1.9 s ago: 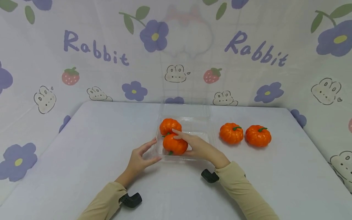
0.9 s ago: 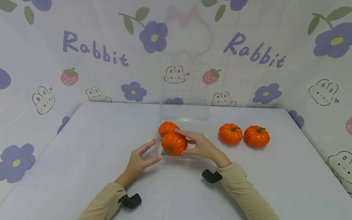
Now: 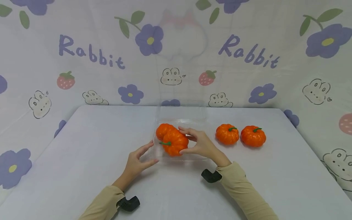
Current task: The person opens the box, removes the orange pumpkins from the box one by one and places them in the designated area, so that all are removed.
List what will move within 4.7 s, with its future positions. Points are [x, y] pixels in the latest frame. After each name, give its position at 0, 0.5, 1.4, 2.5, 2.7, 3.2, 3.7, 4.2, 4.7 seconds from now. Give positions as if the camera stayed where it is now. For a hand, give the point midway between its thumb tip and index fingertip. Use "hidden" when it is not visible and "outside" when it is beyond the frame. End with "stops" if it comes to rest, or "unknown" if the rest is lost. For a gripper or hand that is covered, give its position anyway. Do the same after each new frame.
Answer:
orange toy pumpkin: [175, 144] [177, 143] [180, 143] [186, 139] [186, 139] [192, 143] [208, 141] [217, 142] [228, 144]
right hand: [183, 140] [184, 140] [187, 139] [192, 132] [193, 134] [199, 138] [214, 136] [223, 137] [231, 139]

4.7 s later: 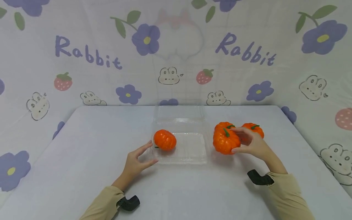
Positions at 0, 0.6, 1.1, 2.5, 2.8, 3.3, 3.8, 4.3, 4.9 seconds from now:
orange toy pumpkin: [226, 142] [231, 145] [232, 149] stops
right hand: [229, 137] [233, 139] [234, 143] [233, 145] [234, 145] [234, 144] [235, 137] [227, 128] [207, 124]

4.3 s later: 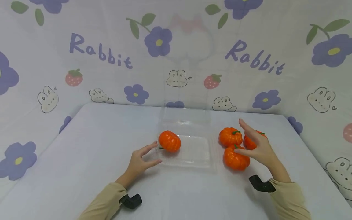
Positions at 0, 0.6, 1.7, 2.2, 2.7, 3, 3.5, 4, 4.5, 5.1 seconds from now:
orange toy pumpkin: [170, 142] [170, 142] [170, 142] [170, 141] [171, 140] [172, 139] [176, 138] [176, 138] [179, 143] [181, 143]
right hand: [234, 132] [214, 128] [175, 131] [171, 140] [174, 140] [176, 137] [179, 136] [180, 136] [183, 137] [186, 138]

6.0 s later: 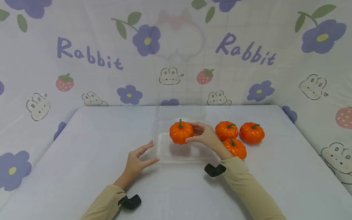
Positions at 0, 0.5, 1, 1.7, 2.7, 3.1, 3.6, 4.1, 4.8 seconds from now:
orange toy pumpkin: [181, 133] [187, 133] [195, 131] [216, 130] [247, 136] [260, 138] [264, 144] hidden hidden
right hand: [189, 129] [195, 130] [202, 130] [221, 127] [249, 136] [260, 137] [265, 143] unknown

